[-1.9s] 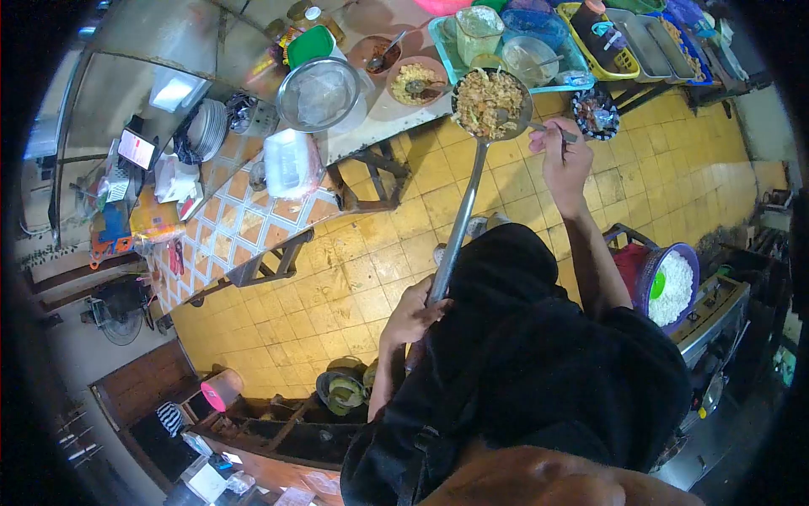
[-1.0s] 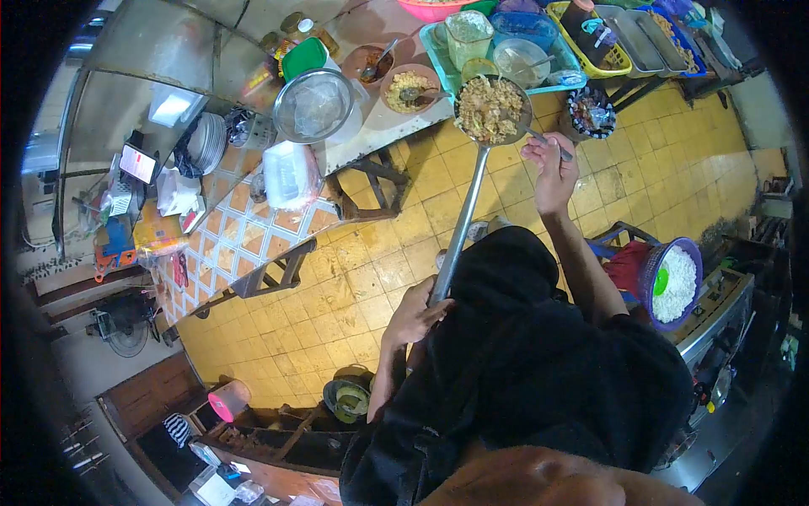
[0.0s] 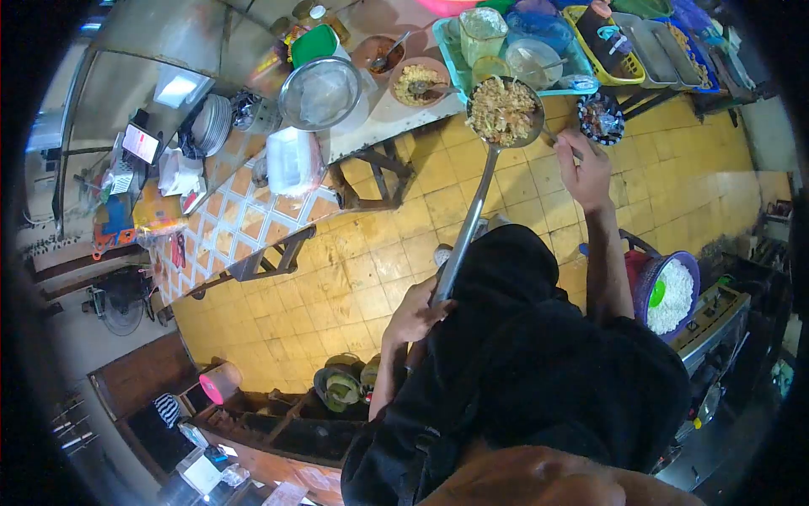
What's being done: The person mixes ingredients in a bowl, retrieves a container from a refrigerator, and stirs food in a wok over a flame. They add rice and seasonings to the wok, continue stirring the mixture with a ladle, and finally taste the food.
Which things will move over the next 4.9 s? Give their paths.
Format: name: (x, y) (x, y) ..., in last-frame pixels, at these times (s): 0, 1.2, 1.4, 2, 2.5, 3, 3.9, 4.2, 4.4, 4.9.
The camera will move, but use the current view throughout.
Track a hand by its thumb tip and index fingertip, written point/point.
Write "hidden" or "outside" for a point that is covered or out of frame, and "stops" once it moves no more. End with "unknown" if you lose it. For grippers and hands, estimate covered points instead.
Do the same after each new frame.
long-handled steel ladle: (485, 181) (488, 178) (489, 177) (491, 179) (493, 176) (475, 175) (395, 183) (385, 188) (386, 186) (404, 185)
metal tablespoon: (546, 130) (558, 130) (561, 125) (554, 138) (566, 117) (589, 143) (603, 123) (471, 109) (464, 106) (461, 113)
left hand: (449, 302)/(454, 278) (456, 295)/(458, 280) (458, 295)/(461, 278) (461, 293)/(465, 271) (459, 292)/(455, 287) (453, 292)/(450, 286) (423, 272)/(422, 274) (423, 280)/(420, 282) (422, 286)/(419, 286) (424, 292)/(419, 291)
right hand: (566, 136)/(567, 132) (593, 132)/(585, 130) (595, 129)/(587, 127) (582, 134)/(575, 132) (611, 115)/(602, 114) (674, 80)/(655, 84) outside (493, 101)/(492, 104) (464, 111)/(465, 111) (464, 128)/(462, 127)

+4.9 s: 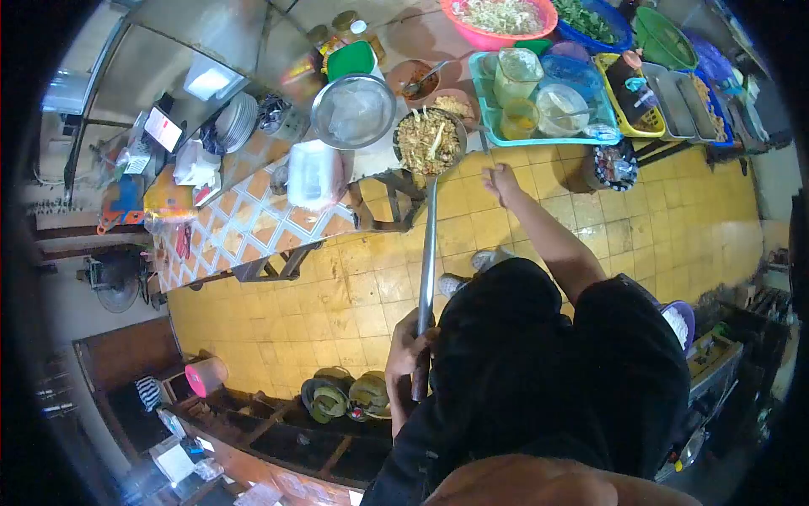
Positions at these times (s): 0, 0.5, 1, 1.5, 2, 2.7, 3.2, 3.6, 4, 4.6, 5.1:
long-handled steel ladle: (431, 221) (455, 212) (529, 163) (586, 121) (602, 126) (589, 123) (547, 135) (544, 151) (537, 162) (538, 168) (544, 170)
dark sauce bottle with pink cap: (623, 76) (623, 76) (625, 65) (617, 70) (624, 53) (622, 46) (620, 71) stops
metal seasoning spoon: (574, 114) (574, 114) (574, 114) (574, 114) (574, 114) (574, 114) (574, 114) (557, 113) (563, 119) (565, 120) (563, 88)
left hand: (438, 326)/(433, 324) (452, 314)/(447, 310) (565, 265)/(558, 266) (607, 221)/(600, 210) (612, 212)/(601, 199) (607, 213)/(596, 207) (584, 226)/(572, 227) (588, 240)/(577, 243) (584, 246)/(573, 249) (584, 251)/(576, 254) (594, 255)/(583, 256)
right hand: (488, 165)/(486, 164) (579, 143)/(579, 140) (623, 67)/(623, 56) (622, 66)/(627, 43) (630, 51)/(616, 37) (626, 49)/(622, 22) (638, 57)/(641, 59) (573, 109)/(571, 109) (571, 110)/(570, 110) (584, 110)/(576, 111) (592, 79)/(583, 76)

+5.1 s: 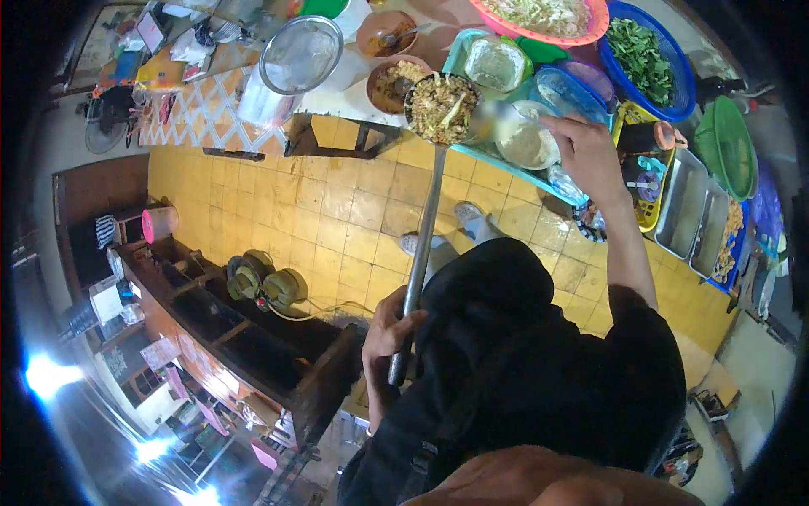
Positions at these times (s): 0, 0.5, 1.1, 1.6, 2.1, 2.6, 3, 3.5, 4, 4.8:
long-handled steel ladle: (434, 196) (441, 225) (339, 389) (357, 477) (393, 491) (391, 491) (385, 492) (388, 505) (374, 496) (387, 501)
metal seasoning spoon: (516, 118) (476, 104) hidden hidden hidden hidden hidden hidden hidden hidden
black wok: hidden hidden (405, 465) (405, 465) (405, 465) (405, 465) (404, 469) (402, 473) (401, 479) (402, 483)
left hand: (421, 311)/(419, 302) (428, 348)/(431, 321) (396, 406)/(394, 401) outside outside outside (407, 466)/(410, 460) (398, 478)/(399, 477) (388, 481)/(390, 479) (381, 502)/(382, 500)
right hand: (559, 129)/(547, 118) (523, 124)/(512, 111) (412, 393)/(414, 385) (367, 459)/(366, 458) (381, 473)/(377, 474) (375, 480)/(374, 480) (369, 480)/(367, 479) (357, 492)/(359, 493) (347, 481)/(348, 482) (356, 491)/(358, 492)

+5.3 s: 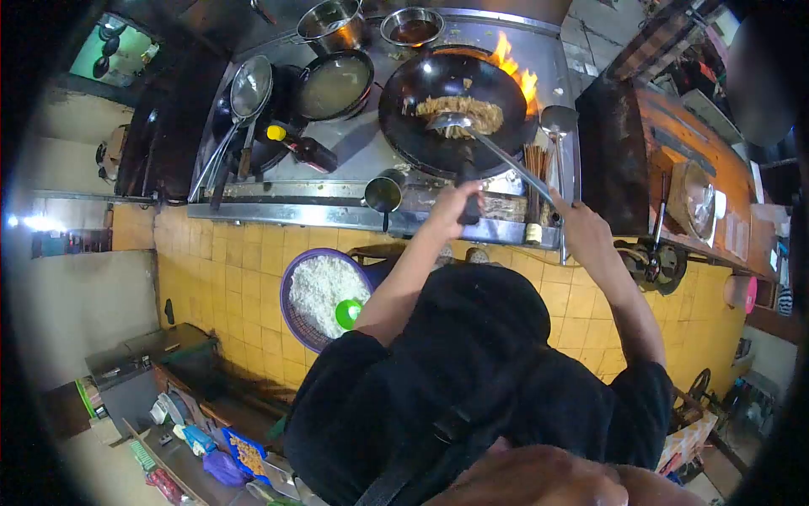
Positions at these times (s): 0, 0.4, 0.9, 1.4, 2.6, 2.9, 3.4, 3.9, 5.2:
long-handled steel ladle: (494, 148) (479, 125) (491, 111) (486, 138) (518, 114) (492, 131) (510, 131) (516, 148) (492, 149)
black wok: (453, 111) (451, 103) (452, 89) (457, 113) (456, 87) (454, 94) (452, 113) stops
left hand: (480, 180)/(479, 190) (472, 186)/(469, 189) (468, 179)/(465, 181) (486, 174)/(484, 182) (470, 177)/(466, 177) (463, 179)/(461, 179) (450, 186)/(436, 185) (458, 297)/(482, 288) (487, 211)/(485, 217)
right hand: (574, 217)/(557, 187) (514, 172)/(516, 162) (546, 143)/(546, 140) (580, 197)/(566, 170) (546, 180)/(550, 155) (522, 177)/(526, 160) (547, 157)/(544, 148) (540, 170)/(541, 151) (572, 215)/(554, 187)

